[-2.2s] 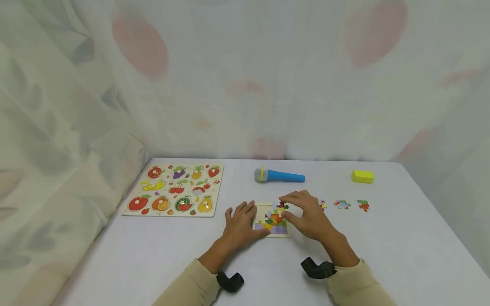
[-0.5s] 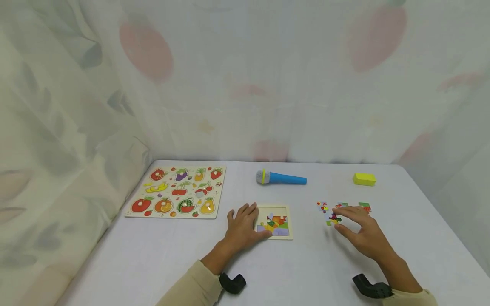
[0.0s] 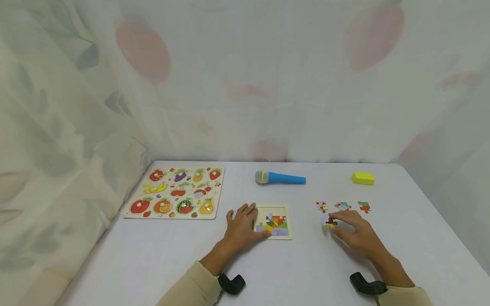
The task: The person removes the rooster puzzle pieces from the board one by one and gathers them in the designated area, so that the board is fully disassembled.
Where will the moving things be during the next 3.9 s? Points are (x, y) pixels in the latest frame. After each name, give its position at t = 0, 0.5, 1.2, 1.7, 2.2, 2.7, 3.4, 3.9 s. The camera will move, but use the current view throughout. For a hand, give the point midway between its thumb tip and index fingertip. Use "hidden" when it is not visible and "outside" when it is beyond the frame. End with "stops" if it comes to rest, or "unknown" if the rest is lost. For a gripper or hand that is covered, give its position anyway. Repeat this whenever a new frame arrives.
right hand: (327, 224) (324, 228) (323, 218) (309, 211) (288, 205) (272, 206) (264, 213) (263, 220)

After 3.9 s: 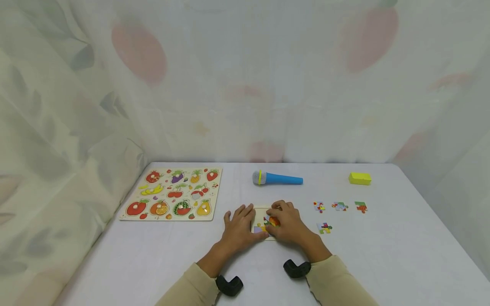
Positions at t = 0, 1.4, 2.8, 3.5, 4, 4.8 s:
green and orange jigsaw piece: (269, 222) (274, 216) (323, 213) (340, 220) (344, 223) (346, 227)
right hand: (261, 221) (269, 213) (322, 212) (340, 219) (344, 224) (347, 228)

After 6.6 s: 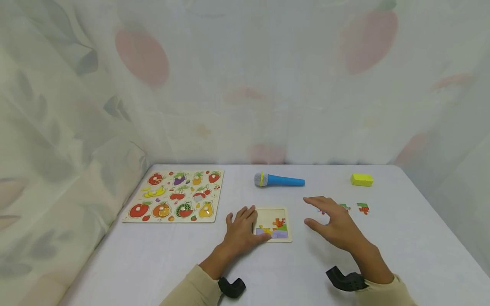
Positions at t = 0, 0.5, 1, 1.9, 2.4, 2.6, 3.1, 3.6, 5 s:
orange and red jigsaw piece: (279, 224) (279, 224) (279, 224) (280, 223) (279, 223) (279, 222) (283, 217) (296, 214) (346, 212)
right hand: (300, 212) (285, 212) (273, 216) (271, 225) (273, 223) (274, 221) (279, 217) (293, 213) (346, 215)

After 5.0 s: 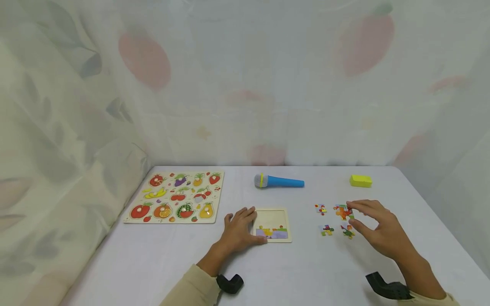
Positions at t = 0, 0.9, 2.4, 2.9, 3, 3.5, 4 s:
orange and red jigsaw piece: (345, 212) (369, 220) (370, 230) stops
right hand: (345, 216) (368, 222) (364, 222) (349, 215) (347, 215) (319, 210) (296, 208)

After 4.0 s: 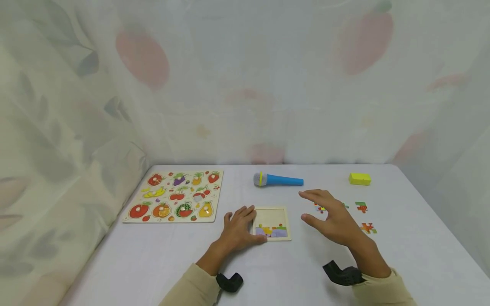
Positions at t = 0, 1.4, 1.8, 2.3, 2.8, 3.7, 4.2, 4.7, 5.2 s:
lavender corner jigsaw piece: (260, 231) (260, 231) (260, 231) (261, 230) (260, 231) (276, 222) (297, 224) (321, 232) (329, 237)
right hand: (296, 207) (257, 219) (258, 225) (257, 228) (255, 229) (274, 220) (297, 225) (320, 233) (330, 239)

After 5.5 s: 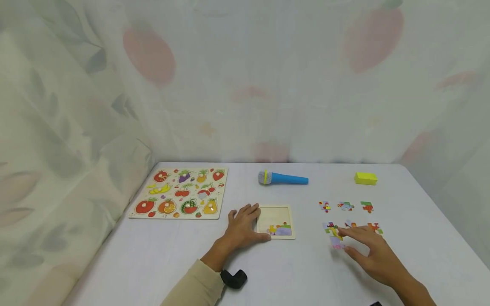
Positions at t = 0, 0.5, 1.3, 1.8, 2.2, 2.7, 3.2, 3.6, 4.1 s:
lavender corner jigsaw piece: (337, 241) (338, 246) (338, 251) stops
right hand: (337, 242) (337, 246) (339, 249) (335, 238) (315, 228) (289, 219) (274, 215) (271, 219) (271, 225)

